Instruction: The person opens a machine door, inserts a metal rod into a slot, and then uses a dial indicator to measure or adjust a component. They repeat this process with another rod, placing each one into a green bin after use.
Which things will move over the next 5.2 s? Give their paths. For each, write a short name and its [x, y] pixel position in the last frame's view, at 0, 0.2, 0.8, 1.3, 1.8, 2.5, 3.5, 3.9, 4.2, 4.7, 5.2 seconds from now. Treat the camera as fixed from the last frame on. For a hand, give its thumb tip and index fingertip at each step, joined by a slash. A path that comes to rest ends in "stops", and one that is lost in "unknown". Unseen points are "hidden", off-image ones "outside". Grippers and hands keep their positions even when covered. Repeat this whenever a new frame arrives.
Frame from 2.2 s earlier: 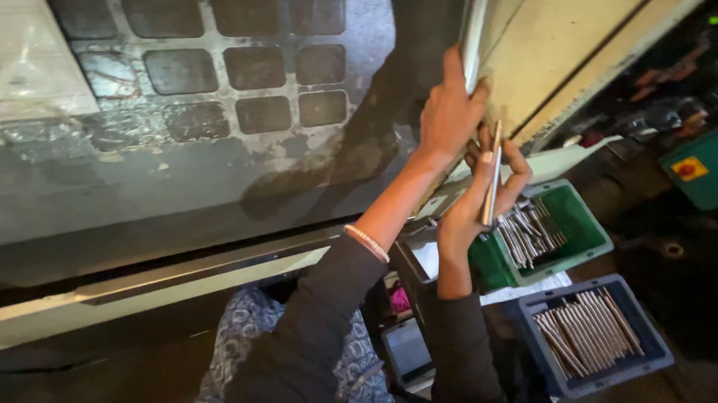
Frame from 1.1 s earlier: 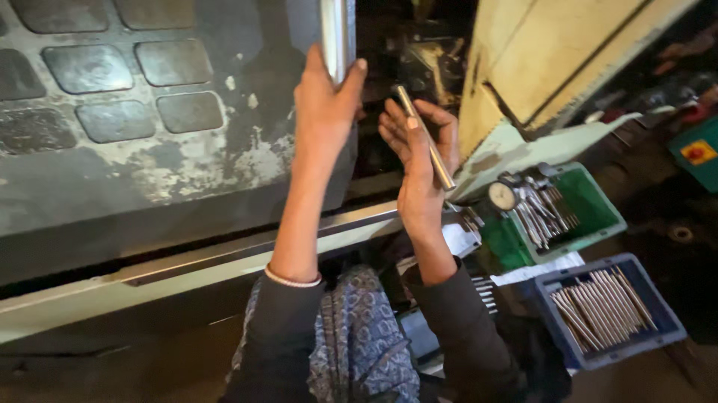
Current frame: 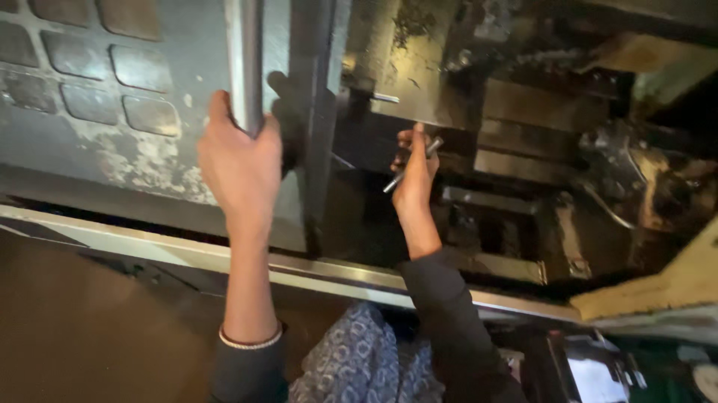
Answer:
gray sliding machine door with steel handle: [92, 105] [94, 100] [88, 93] [97, 92] [93, 95] [91, 92] [88, 92] [101, 103] [109, 105] [257, 164] [342, 152]
steel rod: [413, 165] [391, 141] [407, 119] [399, 103] [385, 97] [384, 97] [382, 97] [382, 97] [382, 97] hidden hidden
steel rod: [384, 97] [384, 97] [417, 98] [386, 126] [397, 127] [404, 125] [396, 130] [378, 201] [411, 239] [540, 293] outside
left hand: [268, 115]/[243, 105] [279, 118]/[253, 110] [277, 116]/[253, 110] [280, 116]/[255, 114] [273, 114]/[250, 112] [270, 112]/[244, 112] [268, 109]/[247, 114] [268, 112]/[248, 112] [269, 108]/[245, 99] [360, 127]/[337, 129] [565, 170]/[527, 128]
right hand: [420, 131]/[405, 141] [404, 107]/[391, 110] [454, 95]/[426, 96] [414, 91]/[394, 99] [407, 93]/[417, 102] [399, 101]/[404, 102] [394, 102]/[401, 100] [382, 167]/[384, 165] [416, 194]/[417, 192] [511, 238]/[513, 236] outside

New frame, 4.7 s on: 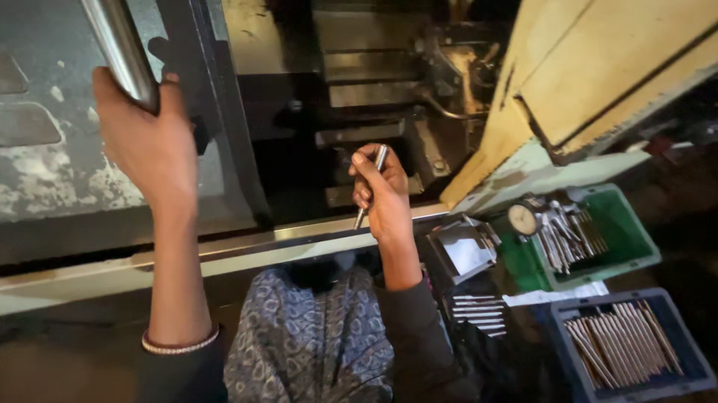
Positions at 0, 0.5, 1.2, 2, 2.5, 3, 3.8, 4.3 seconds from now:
gray sliding machine door with steel handle: [45, 151] [128, 111] [263, 110] [283, 93] [285, 95] stops
steel rod: [371, 186] [560, 189] [690, 175] [606, 221] [497, 239] [489, 245] [496, 230] [498, 230]
left hand: [167, 82]/[142, 90] [374, 79]/[334, 48] [525, 72]/[498, 38] [539, 74]/[515, 82] unknown
right hand: [361, 157]/[364, 155] [540, 167]/[548, 167] [688, 163]/[692, 149] [585, 224]/[590, 210] [488, 237]/[490, 231] [476, 248]/[482, 241] [489, 236]/[496, 228] [491, 233]/[500, 225]

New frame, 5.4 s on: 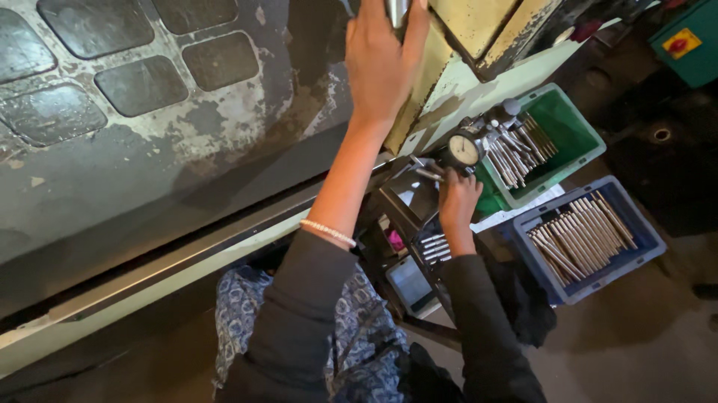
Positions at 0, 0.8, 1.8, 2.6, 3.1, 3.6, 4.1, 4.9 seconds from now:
steel rod: [431, 176] [409, 200] [399, 197] [397, 199] [401, 202] [369, 238] [393, 211] [373, 212]
flat metal snap gauge: hidden [378, 204] [373, 219] [372, 218] [377, 221] [359, 215] [365, 187] [378, 181]
left hand: [422, 5]/outside [357, 184]/[376, 182] [377, 188]/[384, 205] [376, 190]/[382, 210] [384, 195]/[390, 205] [348, 176]/[361, 188] [358, 181]/[368, 183] [368, 170]/[382, 174]
right hand: [442, 182]/[448, 168] [392, 207]/[390, 201] [416, 208]/[419, 197] [412, 216]/[413, 202] [403, 219]/[408, 207] [363, 245]/[367, 222] [380, 222]/[376, 207] [384, 221]/[386, 211]

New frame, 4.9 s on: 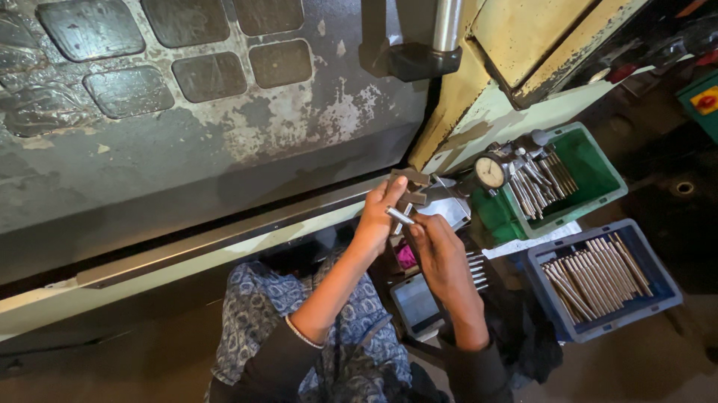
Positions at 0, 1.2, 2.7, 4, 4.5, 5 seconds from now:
steel rod: [404, 218] [467, 186] [466, 192] hidden hidden hidden
flat metal snap gauge: [408, 190] [428, 198] [405, 234] hidden hidden hidden
steel rod: hidden hidden hidden hidden [466, 256] [484, 259]
left hand: [401, 179]/[413, 185] [402, 187]/[419, 206] [408, 222]/[408, 218] [451, 269]/[451, 257] [437, 274]/[445, 253] [489, 268]/[489, 254]
right hand: [414, 228]/[416, 219] [446, 195]/[444, 198] [464, 196]/[475, 194] [502, 229]/[499, 224] [473, 247]/[493, 243] [513, 258]/[501, 253]

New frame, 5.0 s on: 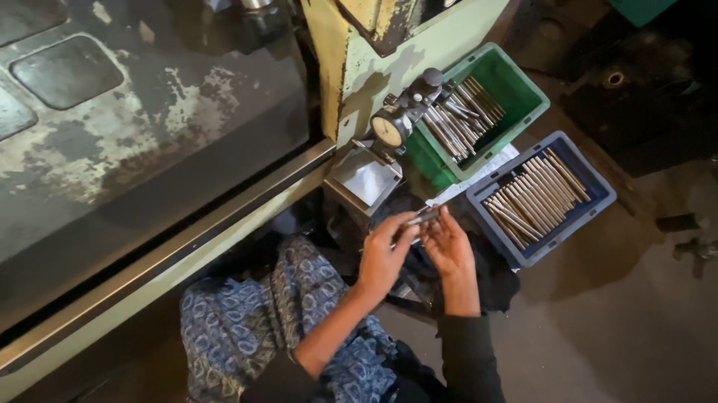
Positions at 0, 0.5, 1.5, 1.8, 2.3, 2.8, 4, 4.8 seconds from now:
steel rod: [415, 221] [369, 229] [46, 11] [48, 20] [57, 42] [58, 42] [54, 38] [59, 41]
left hand: [413, 231]/[411, 217] [355, 247]/[350, 228] outside outside outside outside outside outside
right hand: [447, 209]/[436, 208] [405, 218]/[382, 216] [8, 13]/outside [27, 17]/outside [35, 38]/outside [34, 36]/outside [41, 32]/outside [44, 31]/outside

